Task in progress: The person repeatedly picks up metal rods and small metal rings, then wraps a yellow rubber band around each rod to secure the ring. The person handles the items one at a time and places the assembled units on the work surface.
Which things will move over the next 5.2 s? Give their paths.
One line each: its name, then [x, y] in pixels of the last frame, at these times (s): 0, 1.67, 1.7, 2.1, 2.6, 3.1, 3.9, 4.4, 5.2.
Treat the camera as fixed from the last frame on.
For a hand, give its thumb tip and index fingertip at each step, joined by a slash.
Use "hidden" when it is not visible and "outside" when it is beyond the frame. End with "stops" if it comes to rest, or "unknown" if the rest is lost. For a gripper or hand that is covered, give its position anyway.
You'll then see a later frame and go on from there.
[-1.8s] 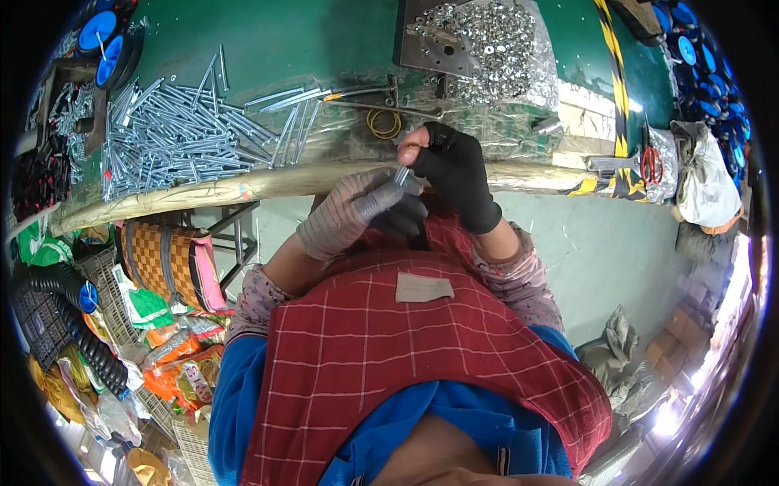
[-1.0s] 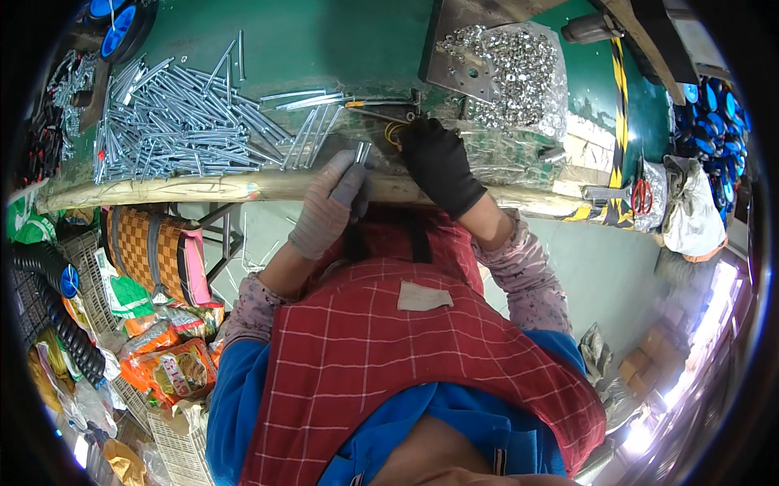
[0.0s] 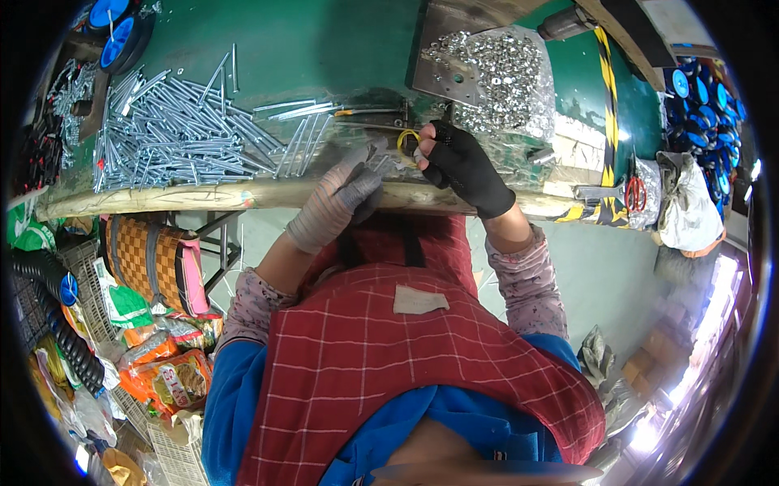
steel socket cylinder: [540, 156] [537, 155] [532, 154] [538, 155] [504, 159] [491, 168] [481, 178] [473, 180] [446, 166]
pair of yellow rubber bands: [408, 142] [469, 140] [467, 136] [474, 137] [478, 144] [465, 147] [461, 151] [461, 155] [438, 123]
twisted yellow rubber band: hidden hidden hidden [459, 167] [467, 179] [462, 181] [452, 185] [449, 189] [440, 172]
silver metal rod: [379, 165] [472, 145] [472, 143] [463, 148] [467, 172] [461, 175] [452, 176] [449, 182] [437, 164]
silver metal rod: [383, 169] [476, 149] [476, 147] [468, 151] [470, 175] [464, 179] [455, 180] [452, 185] [455, 152]
left hand: [376, 172]/[388, 168] [469, 153]/[473, 148] [472, 151]/[476, 146] [468, 147]/[471, 143] [472, 162]/[469, 160] [463, 168]/[473, 157] [453, 161]/[459, 148] [458, 156]/[461, 156] [440, 130]/[445, 133]
right hand: [424, 142]/[423, 148] [542, 156]/[546, 151] [546, 154]/[551, 153] [526, 158]/[537, 147] [499, 163]/[509, 150] [484, 176]/[498, 161] [485, 194]/[485, 178] [475, 198]/[467, 185] [439, 204]/[439, 188]

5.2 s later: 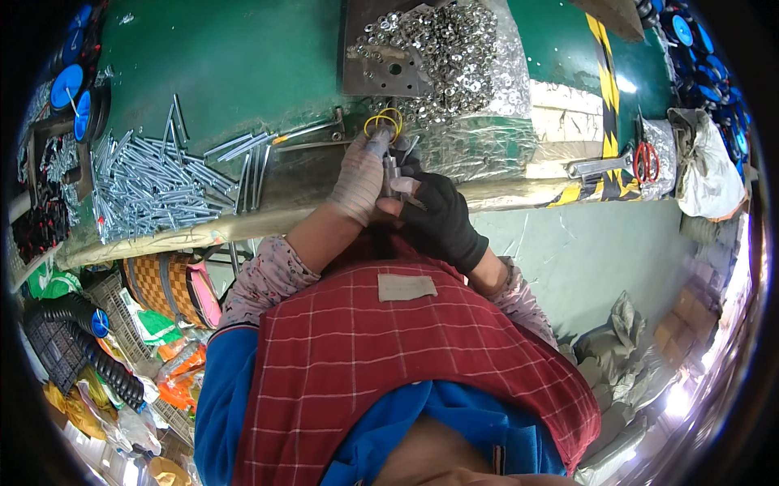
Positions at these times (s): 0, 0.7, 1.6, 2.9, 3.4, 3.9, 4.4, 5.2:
steel socket cylinder: [391, 175] [408, 146] [367, 214] [438, 155] stops
pair of yellow rubber bands: [383, 124] [338, 116] [345, 192] [370, 185] [365, 168] [362, 165] [361, 179] [361, 179]
twisted yellow rubber band: [393, 178] [371, 165] hidden [371, 207] [371, 191] [369, 187] [365, 185] [379, 176]
silver metal rod: [388, 169] [363, 156] hidden [358, 172] [353, 163] [349, 162] [345, 161] [363, 158]
silver metal rod: [409, 151] [378, 151] hidden [363, 170] [357, 162] [354, 160] [350, 159] [367, 155]
left hand: [386, 131]/[396, 132] [352, 119]/[367, 110] [358, 203]/[377, 195] [367, 188]/[384, 179] [366, 173]/[374, 166] [364, 172]/[368, 160] [364, 173]/[364, 163] [332, 159]/[336, 136]
right hand: [396, 212]/[386, 200] [408, 161]/[417, 133] [370, 222]/[361, 192] [376, 217]/[365, 220] [375, 201]/[372, 194] [373, 198]/[368, 195] [376, 195]/[370, 199] [387, 185]/[383, 164]

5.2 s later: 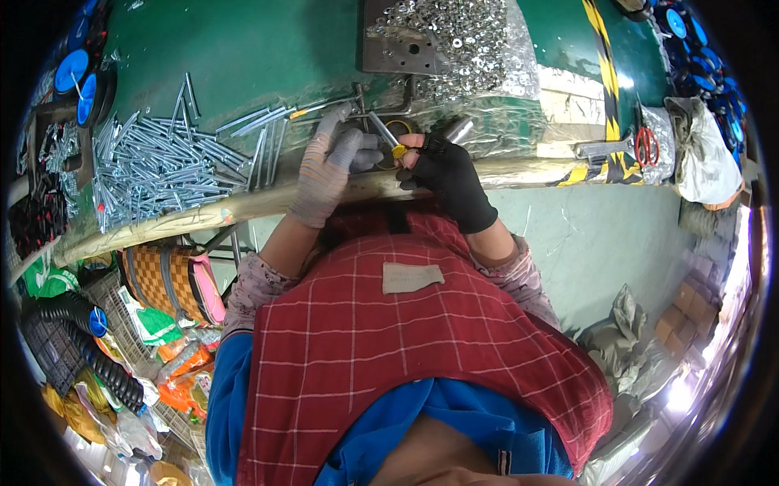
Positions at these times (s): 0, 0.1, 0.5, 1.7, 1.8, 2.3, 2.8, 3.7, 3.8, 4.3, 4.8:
twisted yellow rubber band: [399, 151] [401, 147] [393, 162] [378, 176] [377, 180] [380, 190] [383, 201] [335, 143] [346, 145] [381, 169] [375, 158]
silver metal rod: [383, 132] [392, 127] [374, 134] [367, 161] [360, 171] [352, 160] [364, 186] [325, 122] [332, 124] [386, 152] [367, 160]
silver metal rod: [387, 130] [395, 125] [378, 133] [371, 156] [377, 165] [389, 153] [383, 171] [510, 124] [494, 125] [477, 139] [477, 139]
left hand: [354, 131]/[355, 111] [348, 133]/[345, 109] [389, 151]/[396, 148] [389, 188]/[385, 157] [388, 188]/[382, 160] [379, 181]/[388, 168] [372, 194]/[385, 198] [324, 138]/[339, 121] [341, 148]/[355, 124] [384, 181]/[387, 148] [367, 171]/[364, 160]
right hand: [408, 157]/[402, 140] [409, 156]/[403, 140] [392, 173]/[398, 155] [390, 180]/[394, 168] [389, 181]/[392, 170] [381, 195]/[380, 173] [395, 213]/[395, 192] [518, 140]/[519, 131] [507, 143]/[510, 135] [389, 141]/[381, 135] [392, 156]/[386, 145]

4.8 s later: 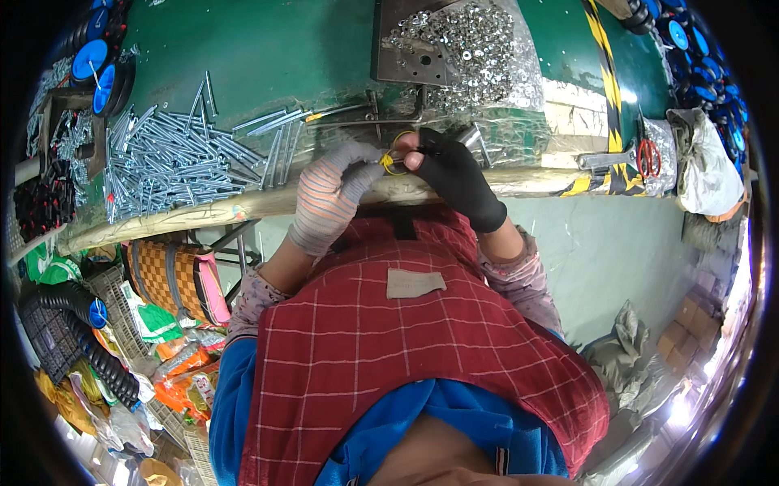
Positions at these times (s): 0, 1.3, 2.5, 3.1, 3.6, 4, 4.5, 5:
twisted yellow rubber band: [386, 160] [473, 134] [500, 132] [500, 132] [495, 133] [459, 153] [421, 155] [425, 158]
silver metal rod: [377, 163] [348, 157] [423, 148] [408, 180] [417, 159] [418, 128] [382, 129] [381, 133]
silver metal rod: [482, 146] hidden [434, 145] [421, 176] [437, 159] [442, 132] [399, 132] [389, 134]
left hand: [377, 173]/[375, 163] [325, 171]/[322, 156] [413, 168]/[421, 167] [419, 193]/[415, 202] [423, 175]/[422, 190] [424, 165]/[430, 145] [408, 156]/[410, 154] [398, 158]/[402, 161]
right hand: [402, 159]/[396, 149] [479, 144]/[468, 129] [422, 167]/[421, 162] [427, 168]/[419, 160] [497, 137]/[497, 126] [470, 151]/[462, 144] [434, 147]/[427, 147] [439, 159]/[427, 158]

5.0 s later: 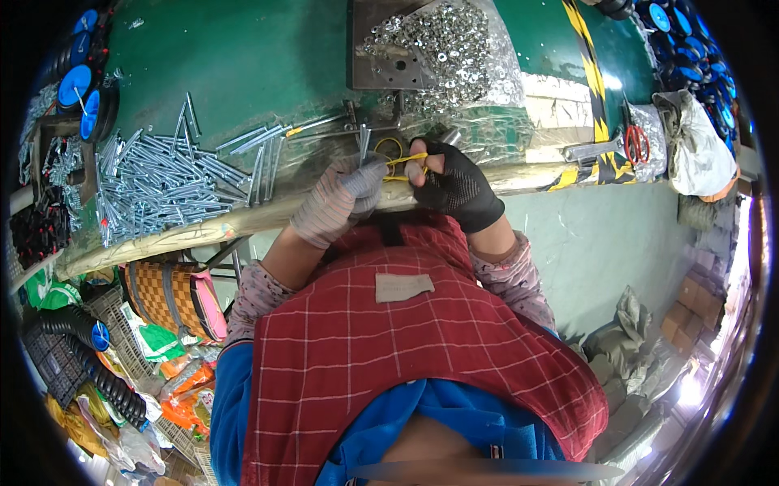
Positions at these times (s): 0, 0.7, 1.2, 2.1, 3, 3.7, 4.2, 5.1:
twisted yellow rubber band: [405, 165] [419, 167] [382, 183] [375, 175] [357, 145] [369, 162] [379, 174] [382, 176]
silver metal rod: [362, 143] [394, 176] [375, 161] [376, 163] [351, 125] [367, 144] [379, 159] [376, 170]
silver metal rod: [366, 145] [399, 180] [386, 165] [382, 165] [356, 129] [372, 147] [384, 160] [382, 171]
left hand: [379, 167]/[384, 169] [381, 196]/[390, 185] [374, 200]/[380, 175] [358, 196]/[362, 171] [351, 164]/[352, 159] [376, 166]/[388, 153] [372, 166]/[380, 165] [377, 192]/[383, 186]
right hand: [420, 165]/[409, 164] [408, 184]/[401, 145] [399, 199]/[398, 190] [394, 207]/[382, 197] [378, 243]/[369, 182] [382, 161]/[373, 162] [383, 160]/[377, 151] [389, 151]/[384, 151]

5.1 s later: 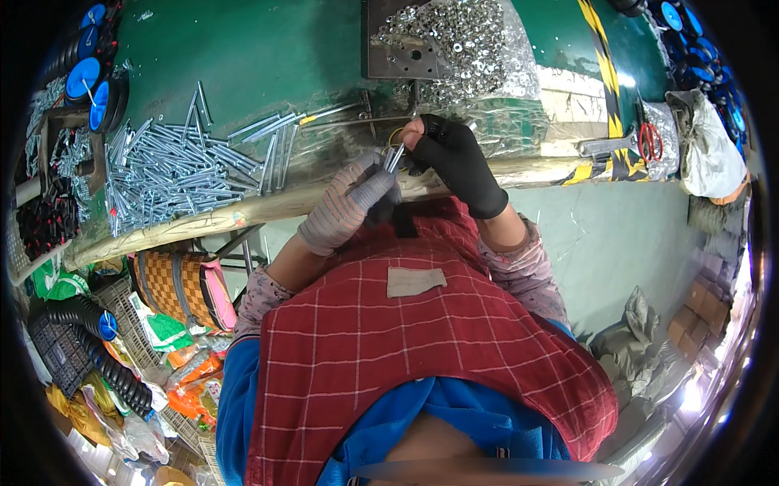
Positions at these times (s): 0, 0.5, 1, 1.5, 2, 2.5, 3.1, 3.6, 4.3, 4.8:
pair of yellow rubber bands: [397, 137] [397, 137] [397, 137] [397, 137] [397, 137] [397, 137] [397, 137] [376, 154] [371, 139] [369, 173]
twisted yellow rubber band: [396, 165] [398, 166] [387, 165] [384, 173] [368, 175] [371, 176] hidden hidden hidden hidden
silver metal rod: [389, 159] [391, 172] [392, 157] [388, 164] [379, 159] [380, 160] [349, 160] [344, 159] [384, 170] hidden
silver metal rod: [396, 160] [396, 170] [397, 159] [392, 166] [383, 162] [384, 162] [355, 161] [350, 159] [387, 173] hidden
left hand: [390, 182]/[397, 176] [382, 186]/[394, 170] [378, 180]/[387, 158] [378, 163]/[388, 165] [364, 157]/[371, 158] [377, 172]/[381, 147] [353, 167]/[361, 174] [346, 167]/[357, 175] [382, 182]/[376, 137] [391, 190]/[386, 143]
right hand: [404, 141]/[398, 140] [409, 136]/[401, 130] [402, 139]/[396, 133] [396, 152]/[389, 144] [386, 154]/[380, 139] [387, 161]/[379, 141] [416, 152]/[417, 144] [408, 167]/[404, 158] [413, 158]/[408, 156] [412, 179]/[403, 172]

